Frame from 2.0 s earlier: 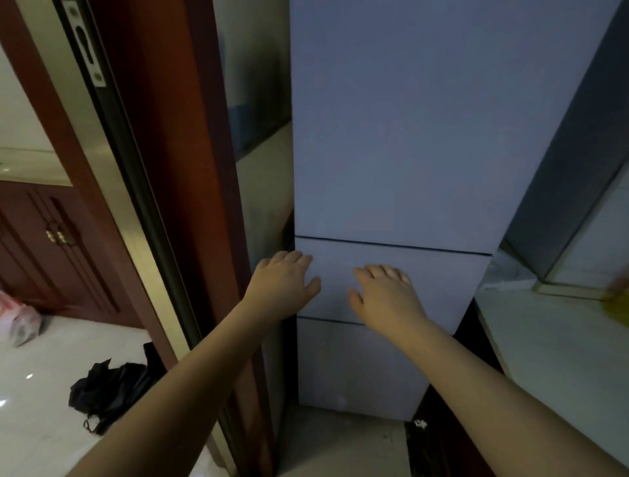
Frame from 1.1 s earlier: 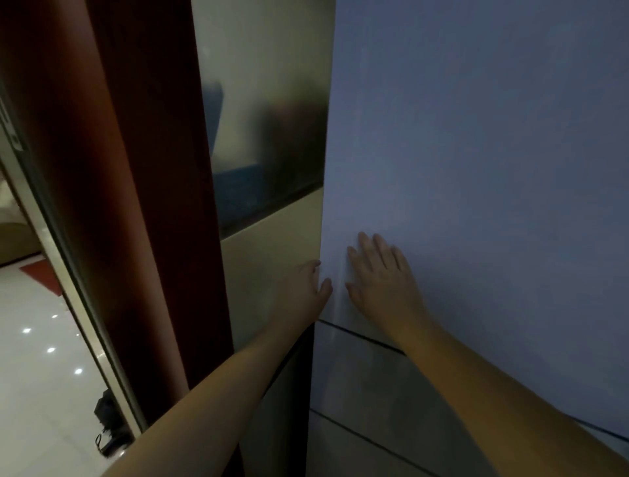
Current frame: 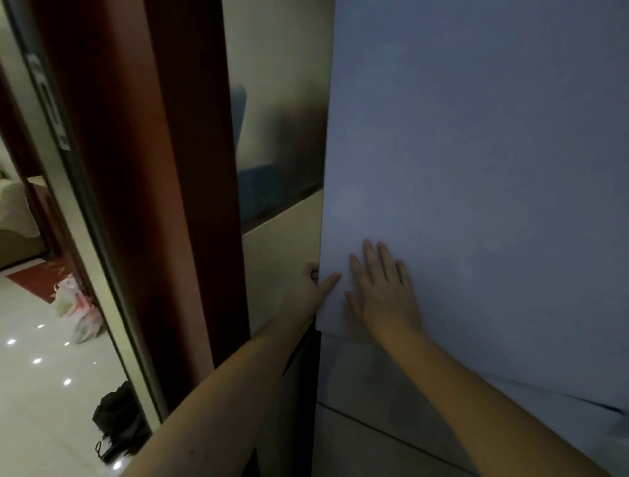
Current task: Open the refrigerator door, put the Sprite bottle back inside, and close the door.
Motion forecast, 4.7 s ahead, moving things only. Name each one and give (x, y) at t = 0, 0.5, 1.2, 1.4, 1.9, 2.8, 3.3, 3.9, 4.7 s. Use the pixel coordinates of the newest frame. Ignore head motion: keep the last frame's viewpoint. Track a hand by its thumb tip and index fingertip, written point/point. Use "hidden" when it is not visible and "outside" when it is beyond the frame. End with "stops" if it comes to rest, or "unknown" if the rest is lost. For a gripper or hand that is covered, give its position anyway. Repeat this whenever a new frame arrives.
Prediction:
pale lavender upper refrigerator door: (477, 167) (498, 169) hidden hidden hidden hidden hidden hidden hidden
left hand: (339, 272)/(325, 270) (325, 374)/(322, 345) outside outside unknown
right hand: (348, 292)/(358, 254) (309, 360)/(354, 304) outside unknown

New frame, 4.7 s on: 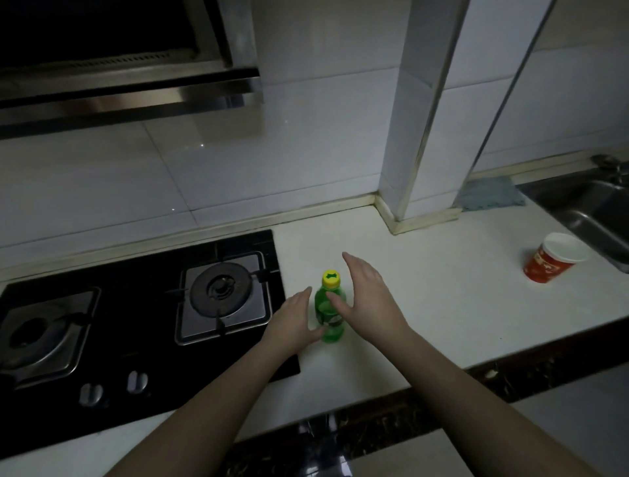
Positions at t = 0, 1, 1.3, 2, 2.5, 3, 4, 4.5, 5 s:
green Sprite bottle with yellow cap: (330, 308) (264, 312) (180, 365) outside hidden hidden hidden hidden hidden
left hand: (329, 326)/(310, 284) (281, 334)/(269, 313) (208, 380)/(191, 360) outside unknown
right hand: (328, 290)/(344, 251) (246, 308)/(247, 283) (147, 373)/(149, 340) outside unknown

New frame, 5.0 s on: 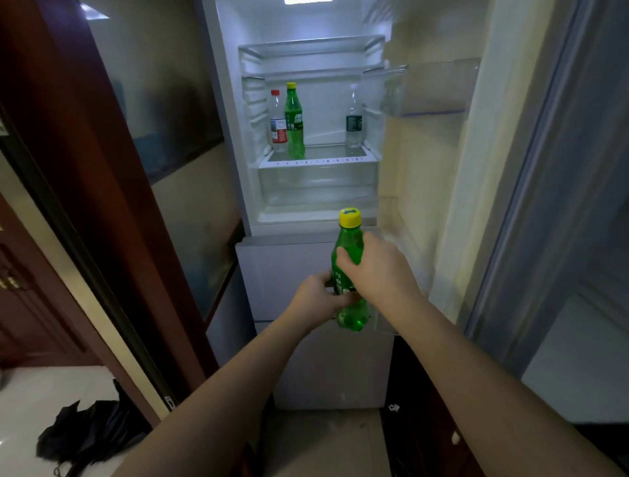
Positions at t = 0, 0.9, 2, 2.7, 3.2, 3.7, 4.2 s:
green Sprite bottle with yellow cap: (351, 270) (309, 195) (317, 122) stops
left hand: (357, 296)/(352, 281) (318, 209)/(315, 207) (325, 128)/(317, 121) (324, 125)/(319, 121) (329, 126)/(322, 123) (327, 129)/(317, 128) (316, 135)/(314, 137)
right hand: (340, 247)/(357, 252) (300, 169)/(310, 173) (313, 99)/(323, 95) (315, 102)/(324, 97) (319, 105)/(327, 99) (322, 109)/(328, 104) (326, 131)/(335, 132)

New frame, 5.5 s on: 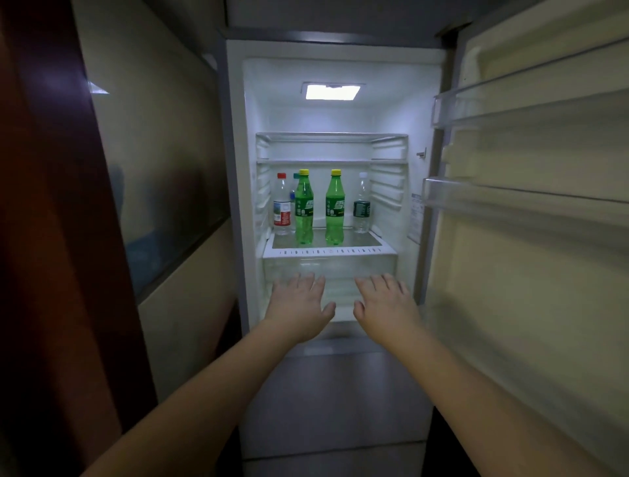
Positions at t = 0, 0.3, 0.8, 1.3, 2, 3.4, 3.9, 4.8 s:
pale lavender upper refrigerator door: (531, 216) (531, 216) (531, 216) (531, 216) outside (444, 200) (365, 193) (348, 197)
left hand: (332, 300)/(320, 271) (361, 321)/(347, 284) (502, 456)/(459, 376) outside outside (365, 466)/(338, 391) (287, 373)/(258, 318) (299, 318)/(292, 280)
right hand: (358, 299)/(359, 278) (379, 319)/(380, 289) outside/(525, 411) outside outside (383, 384)/(378, 330) (316, 360)/(318, 313) (328, 308)/(327, 277)

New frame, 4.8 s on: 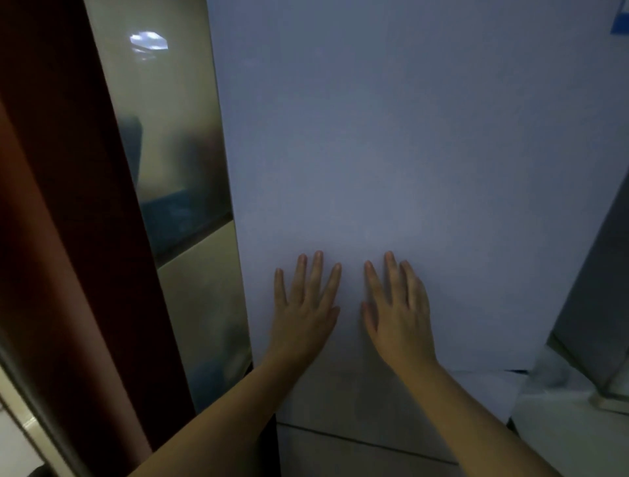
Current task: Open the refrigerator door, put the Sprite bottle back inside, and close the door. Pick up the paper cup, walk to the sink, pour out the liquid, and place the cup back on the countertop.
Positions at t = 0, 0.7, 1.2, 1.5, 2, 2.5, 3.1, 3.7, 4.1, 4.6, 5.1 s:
left hand: (335, 306)/(330, 262) (336, 286)/(331, 251) (325, 294)/(320, 259) (314, 333)/(300, 304) (299, 447)/(290, 369) outside unknown
right hand: (370, 302)/(375, 265) (364, 295)/(368, 253) (356, 298)/(364, 267) (355, 349)/(360, 321) (352, 469)/(369, 399) outside unknown

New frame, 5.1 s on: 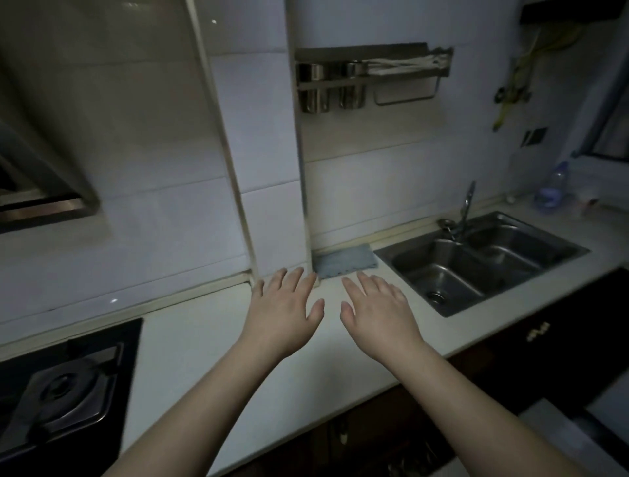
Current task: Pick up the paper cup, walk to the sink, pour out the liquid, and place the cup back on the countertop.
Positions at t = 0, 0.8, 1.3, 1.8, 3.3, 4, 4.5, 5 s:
red and white paper cup: (371, 311) (371, 311) (371, 311) (369, 311) (367, 303) (364, 301) (362, 291) (368, 284)
left hand: (321, 297)/(314, 268) (342, 314)/(338, 307) (357, 319)/(349, 315) (365, 328)/(352, 329) (350, 318)/(355, 325) (360, 313)/(367, 314) (366, 306)/(372, 303) (373, 297)/(378, 295)
right hand: (344, 299)/(345, 271) (359, 317)/(366, 300) (368, 309)/(365, 291) (376, 321)/(358, 291) (371, 308)/(355, 280) (373, 299)/(357, 264) (379, 289)/(365, 253) (386, 283)/(374, 250)

